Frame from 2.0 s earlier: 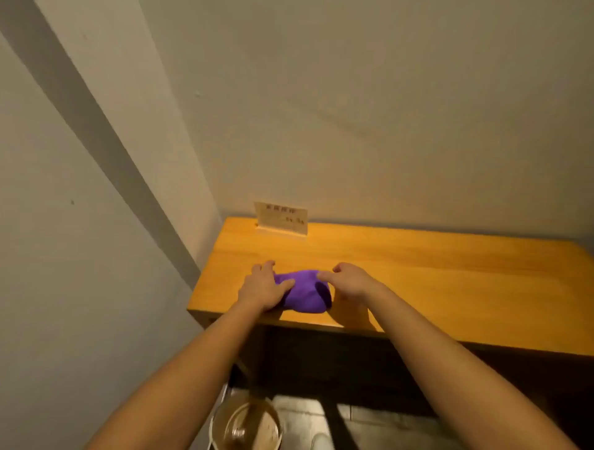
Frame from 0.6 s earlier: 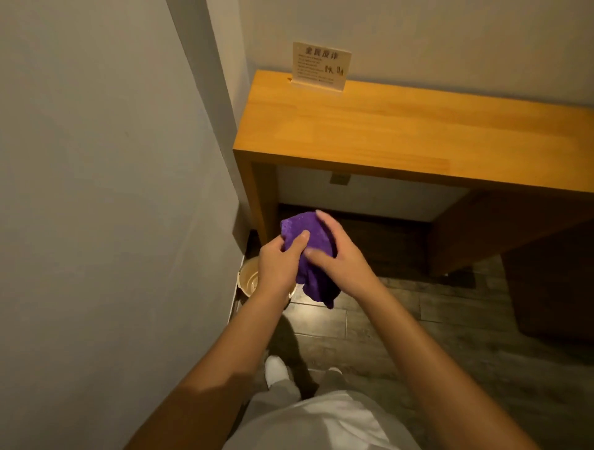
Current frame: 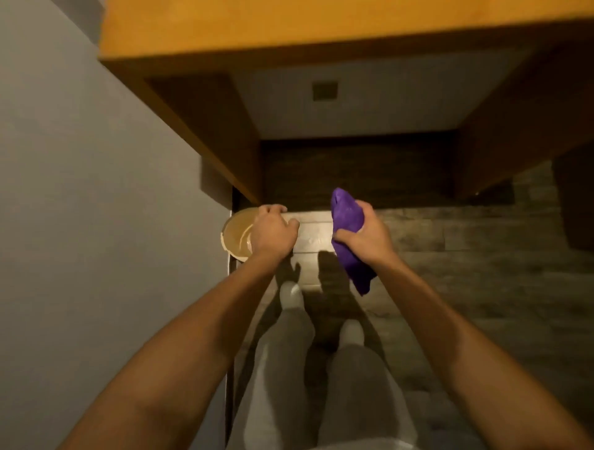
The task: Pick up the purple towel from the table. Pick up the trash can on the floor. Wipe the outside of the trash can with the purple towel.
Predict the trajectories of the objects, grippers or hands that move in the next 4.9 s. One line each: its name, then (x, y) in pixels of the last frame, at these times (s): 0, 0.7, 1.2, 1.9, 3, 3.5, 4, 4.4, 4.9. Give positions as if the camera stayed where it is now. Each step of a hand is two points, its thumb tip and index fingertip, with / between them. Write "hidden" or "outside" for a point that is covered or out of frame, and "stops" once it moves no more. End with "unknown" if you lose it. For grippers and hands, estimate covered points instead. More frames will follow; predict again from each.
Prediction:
purple towel: (349, 234) (314, 233) (308, 210) (290, 216) (290, 213) (287, 218) (282, 214) (290, 217) (295, 217)
beige plastic trash can: (244, 234) (254, 236) (267, 231) (271, 227) (267, 225) (272, 221) (276, 232) (273, 228) (273, 228)
left hand: (293, 217)/(285, 208) (293, 242)/(288, 240) (278, 222)/(274, 226) (284, 205)/(287, 218) (263, 205)/(266, 215) (276, 195)/(276, 206) (278, 215)/(279, 216) (268, 217)/(273, 217) (266, 215)/(270, 216)
right hand: (330, 235)/(351, 199) (307, 237)/(311, 222) (302, 207)/(300, 201) (285, 215)/(288, 201) (290, 209)/(292, 203) (284, 216)/(290, 204) (281, 213)/(285, 202) (286, 215)/(289, 203) (292, 211)/(294, 203)

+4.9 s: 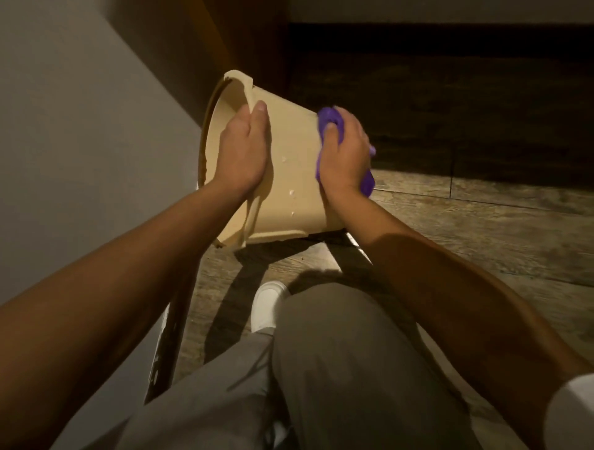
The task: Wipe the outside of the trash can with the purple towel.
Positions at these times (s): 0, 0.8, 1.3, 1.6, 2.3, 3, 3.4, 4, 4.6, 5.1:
purple towel: (334, 144) (290, 135) (327, 147) (299, 164) (332, 123) (354, 173) (338, 150) (333, 123) (316, 137) (375, 154)
beige plastic trash can: (280, 165) (286, 158) (281, 160) (281, 153) (297, 157) (305, 131) (300, 151) (325, 170) (308, 190) (309, 179)
left hand: (259, 104)/(274, 117) (263, 81)/(284, 119) (260, 87)/(278, 109) (254, 79)/(272, 100) (318, 85)/(321, 118) (319, 180)/(308, 163) (316, 145)/(304, 169) (331, 120)/(337, 119) (283, 85)/(292, 129) (265, 107)/(285, 131)
right hand: (331, 125)/(338, 111) (267, 151)/(280, 111) (320, 139)/(331, 119) (288, 173)/(302, 141) (325, 121)/(342, 89) (363, 144)/(370, 133) (342, 128)/(347, 109) (344, 96)/(345, 78) (314, 130)/(317, 107) (379, 138)/(380, 123)

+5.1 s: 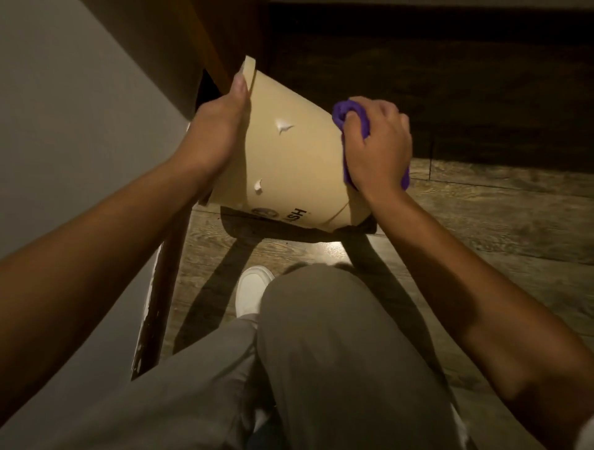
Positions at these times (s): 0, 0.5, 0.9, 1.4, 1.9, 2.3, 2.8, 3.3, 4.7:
purple towel: (355, 130) (317, 142) (295, 93) (345, 106) (328, 137) (312, 55) (321, 150) (304, 119) (313, 96)
beige plastic trash can: (288, 153) (287, 140) (288, 140) (284, 133) (289, 124) (301, 132) (309, 112) (287, 123) (281, 125)
left hand: (239, 76)/(262, 104) (257, 45)/(259, 81) (261, 41)/(281, 74) (271, 40)/(286, 76) (274, 42)/(280, 66) (300, 65)/(309, 100) (300, 27)/(302, 55) (276, 85)/(290, 105) (263, 89)/(273, 111)
right hand: (357, 112)/(359, 99) (303, 160)/(307, 123) (291, 83)/(293, 57) (350, 91)/(355, 73) (320, 151)/(327, 117) (305, 25)/(296, 37) (303, 177)/(303, 148) (304, 104)/(308, 75) (301, 104)/(311, 77)

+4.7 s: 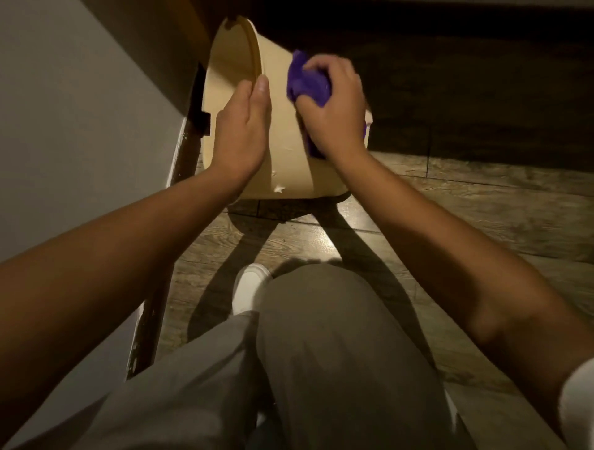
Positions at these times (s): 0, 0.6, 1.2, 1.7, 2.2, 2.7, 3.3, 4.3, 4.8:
purple towel: (311, 91) (363, 81) (314, 59) (306, 75) (355, 149) (361, 66) (320, 156) (372, 135) (373, 64)
beige plastic trash can: (278, 121) (286, 114) (284, 114) (285, 111) (295, 111) (296, 98) (305, 94) (313, 89) (313, 102)
left hand: (260, 83)/(270, 106) (262, 75)/(265, 102) (265, 71)/(269, 99) (273, 61)/(278, 90) (285, 51)/(286, 83) (296, 133)/(295, 121) (305, 77)/(300, 80) (320, 60)/(311, 29) (313, 65)/(306, 88)
right hand: (299, 99)/(309, 71) (377, 60)/(386, 27) (337, 49)/(327, 33) (293, 101)/(307, 57) (345, 157)/(366, 133) (338, 88)/(373, 43) (304, 172)/(323, 138) (372, 109)/(371, 107) (367, 29)/(379, 25)

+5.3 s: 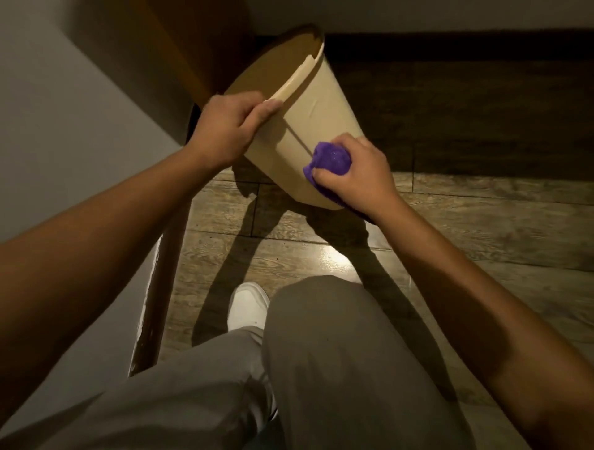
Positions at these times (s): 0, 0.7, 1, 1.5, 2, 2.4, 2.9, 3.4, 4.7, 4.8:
purple towel: (330, 165) (309, 139) (335, 181) (327, 157) (320, 163) (360, 167) (337, 188) (327, 104) (359, 177) (363, 180)
beige plastic trash can: (295, 121) (271, 123) (279, 120) (276, 115) (275, 115) (279, 114) (282, 112) (280, 114) (243, 155) (242, 162)
left hand: (280, 101)/(274, 122) (290, 89)/(287, 115) (292, 87)/(291, 114) (287, 82)/(299, 93) (300, 73)/(299, 88) (304, 80)/(298, 94) (304, 80)/(297, 96) (311, 91)/(306, 106) (175, 165)/(171, 137) (169, 162)/(176, 139)
right hand: (310, 171)/(326, 149) (286, 128)/(295, 119) (320, 159)/(325, 158) (313, 130)/(326, 128) (303, 121)/(322, 133) (344, 128)/(356, 141) (329, 157)/(337, 165) (319, 115)/(332, 87) (327, 146)/(332, 141) (332, 150)/(336, 143)

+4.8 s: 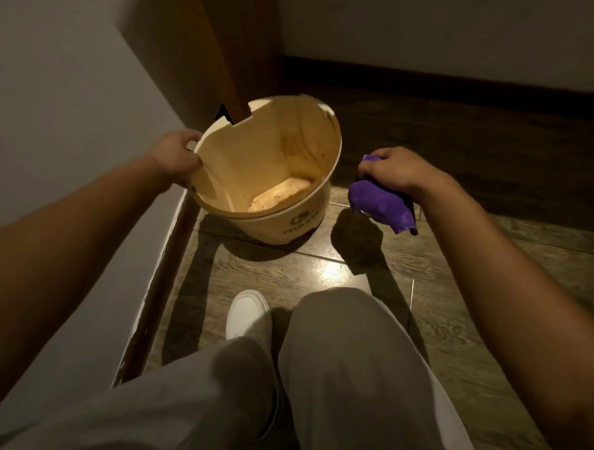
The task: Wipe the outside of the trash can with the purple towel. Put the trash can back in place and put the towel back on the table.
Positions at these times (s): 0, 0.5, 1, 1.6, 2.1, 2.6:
purple towel: (381, 201) (357, 218) (368, 117) hidden hidden hidden
beige plastic trash can: (266, 170) (218, 176) (217, 170) stops
left hand: (195, 161)/(204, 140) (161, 132)/(187, 110) (154, 3)/outside unknown
right hand: (355, 170)/(359, 163) (322, 191)/(316, 170) (335, 54)/(344, 29) unknown

